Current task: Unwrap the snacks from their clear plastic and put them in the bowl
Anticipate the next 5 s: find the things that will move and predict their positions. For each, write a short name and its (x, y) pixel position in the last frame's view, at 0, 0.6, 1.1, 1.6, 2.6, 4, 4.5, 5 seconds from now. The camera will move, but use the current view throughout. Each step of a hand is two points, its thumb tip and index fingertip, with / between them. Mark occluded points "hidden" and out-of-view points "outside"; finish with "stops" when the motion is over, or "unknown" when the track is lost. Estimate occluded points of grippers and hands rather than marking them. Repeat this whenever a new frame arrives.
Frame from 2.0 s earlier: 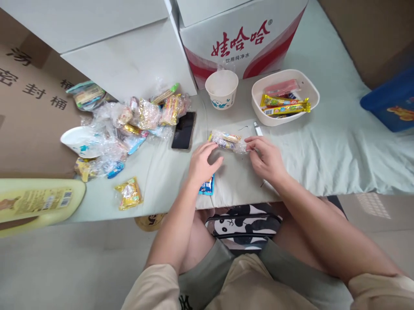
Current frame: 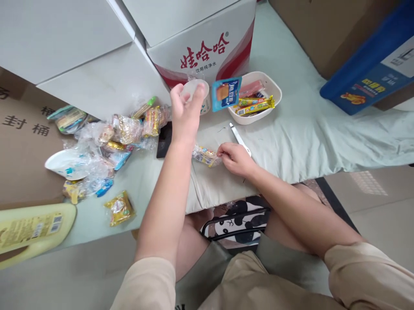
yellow snack sticks: (205, 156) (206, 162) (211, 157) (201, 153) (204, 168) (208, 171) (212, 165) (220, 157)
clear plastic wrap sheet: (208, 157) (209, 161) (211, 157) (199, 174) (196, 170) (188, 176) (188, 166) (193, 163)
right hand: (223, 157)/(218, 159) (229, 151)/(225, 153) (223, 156)/(218, 146) (201, 160)/(200, 164) (206, 172)/(201, 157) (195, 170)/(196, 163) (215, 147)/(206, 153) (211, 154)/(216, 148)

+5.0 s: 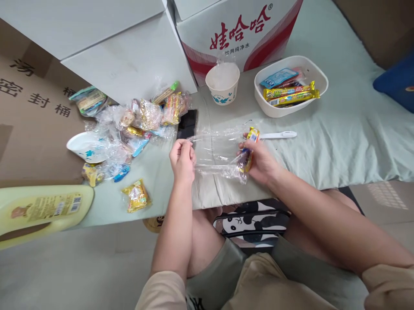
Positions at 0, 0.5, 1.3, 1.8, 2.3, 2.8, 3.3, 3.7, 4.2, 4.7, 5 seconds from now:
yellow snack sticks: (249, 149) (261, 138) (271, 134) (279, 70) stops
clear plastic wrap sheet: (219, 153) (221, 145) (193, 145) (213, 153) (216, 155) (226, 165) (227, 189) (221, 184) (226, 161) (230, 173) (227, 164)
left hand: (190, 139)/(190, 148) (185, 136)/(184, 144) (142, 140)/(150, 151) (180, 134)/(183, 147) (192, 156)/(182, 146) (210, 164)/(212, 160) (208, 165)/(201, 166) (209, 149)/(215, 153) (219, 157)/(218, 155) (209, 158)/(216, 167) (218, 158)/(212, 144)
right hand: (242, 144)/(246, 139) (258, 141)/(255, 136) (264, 130)/(264, 129) (258, 141)/(250, 127) (238, 170)/(229, 151) (244, 157)/(242, 160) (254, 180)/(255, 185) (232, 188)/(237, 188) (234, 156)/(231, 152) (237, 157)/(240, 162) (236, 158)/(236, 139)

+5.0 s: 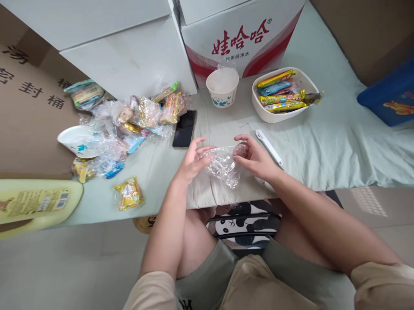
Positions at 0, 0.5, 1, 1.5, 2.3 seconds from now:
clear plastic wrap sheet: (223, 164) (220, 165) (220, 166) (222, 160) (229, 154)
left hand: (215, 157)/(210, 144) (217, 158)/(214, 153) (206, 152)/(210, 155) (215, 160)/(211, 153) (231, 155)/(226, 151)
right hand: (233, 159)/(233, 140) (231, 158)/(234, 158) (236, 153)/(233, 158) (229, 165)/(227, 153) (230, 159)/(234, 151)

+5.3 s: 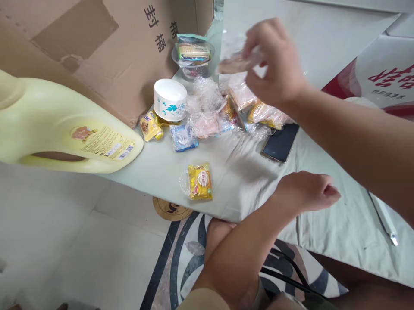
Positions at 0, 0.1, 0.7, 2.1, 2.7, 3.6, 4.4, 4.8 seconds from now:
white utility knife: (383, 217) (383, 217) (383, 217) outside outside outside (374, 185) (401, 191)
pink snack in clear plastic: (241, 62) (322, 78) (370, 191) (333, 175) (340, 175) (342, 179) (332, 176) (335, 183)
left hand: (330, 193)/(322, 198) (333, 190)/(324, 196) (404, 221)/(363, 171) (345, 184)/(318, 162) (355, 188)/(325, 164) (354, 191)/(331, 167) (333, 179)/(321, 161) (329, 178)/(325, 175)
right hand: (255, 79)/(243, 61) (313, 94)/(327, 64) (370, 217)/(370, 205) outside/(411, 189) outside/(411, 192) (403, 191)/(387, 188) (379, 191)/(368, 185) (348, 201)/(342, 183)

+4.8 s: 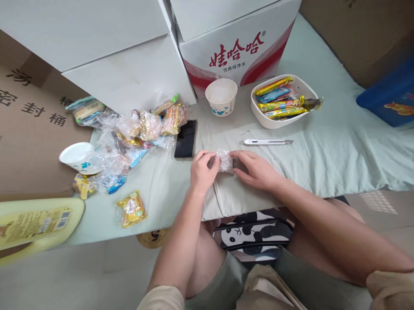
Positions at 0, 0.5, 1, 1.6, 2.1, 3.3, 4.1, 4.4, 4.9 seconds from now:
pink snack in clear plastic: (224, 161) (224, 163) (225, 167) (228, 168) (229, 171) (227, 171) (221, 171) (225, 169) (224, 163)
left hand: (219, 159)/(219, 157) (209, 152)/(208, 151) (220, 157)/(217, 158) (222, 160)/(221, 160) (222, 160)/(221, 160) (224, 174)/(227, 170) (189, 152)/(194, 149) (208, 169)/(208, 165) (203, 162)/(205, 158)
right hand: (235, 171)/(226, 159) (237, 166)/(230, 156) (235, 172)/(228, 166) (235, 171)/(225, 162) (231, 167)/(229, 165) (235, 166)/(242, 173) (237, 175)/(235, 159) (246, 160)/(243, 163) (254, 153)/(247, 156)

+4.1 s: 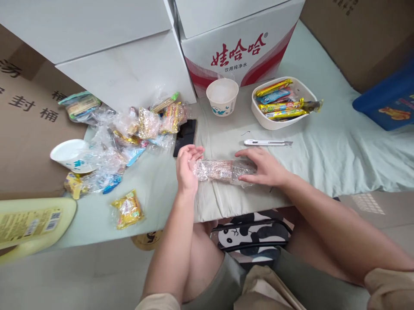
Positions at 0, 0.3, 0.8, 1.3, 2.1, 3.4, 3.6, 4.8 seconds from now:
pink snack in clear plastic: (221, 171) (226, 168) (224, 163) (217, 161) (215, 170) (222, 160) stops
left hand: (189, 151)/(194, 148) (208, 168)/(208, 165) (204, 162)/(205, 158) (187, 161)/(190, 159) (205, 182)/(197, 179) (193, 163)/(188, 163) (194, 159)/(191, 166) (208, 172)/(208, 176)
right hand: (238, 175)/(236, 159) (246, 160)/(243, 163) (255, 153)/(248, 156) (246, 165)/(243, 168) (238, 182)/(243, 179) (247, 163)/(256, 167) (247, 162)/(255, 167) (239, 171)/(244, 174)

